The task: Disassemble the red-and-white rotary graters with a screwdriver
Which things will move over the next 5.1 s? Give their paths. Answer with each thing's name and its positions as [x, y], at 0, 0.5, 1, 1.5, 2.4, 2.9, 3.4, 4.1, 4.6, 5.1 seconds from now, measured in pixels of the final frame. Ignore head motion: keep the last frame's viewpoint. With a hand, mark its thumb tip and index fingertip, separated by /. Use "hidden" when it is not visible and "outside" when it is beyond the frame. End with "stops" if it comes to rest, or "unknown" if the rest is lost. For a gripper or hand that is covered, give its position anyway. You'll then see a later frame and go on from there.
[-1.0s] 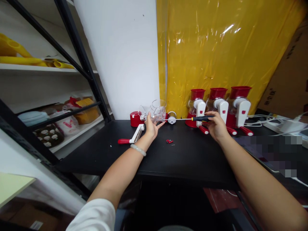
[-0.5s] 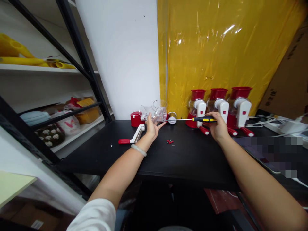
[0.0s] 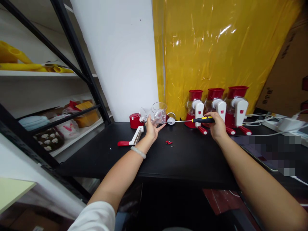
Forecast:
right hand: [211, 111]/[207, 116] [209, 112]/[207, 116] [209, 112]/[206, 117] [208, 112]/[205, 117] [205, 114]/[205, 115] [204, 115]/[204, 116] [203, 115]/[203, 116] [205, 114]/[203, 119] [206, 114]/[203, 118] unknown

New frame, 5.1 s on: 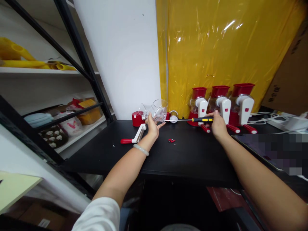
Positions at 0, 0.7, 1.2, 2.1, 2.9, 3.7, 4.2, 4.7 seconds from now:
left hand: [149, 112]/[151, 113] [151, 111]/[152, 111] [157, 112]/[158, 113] [155, 112]/[155, 113] stops

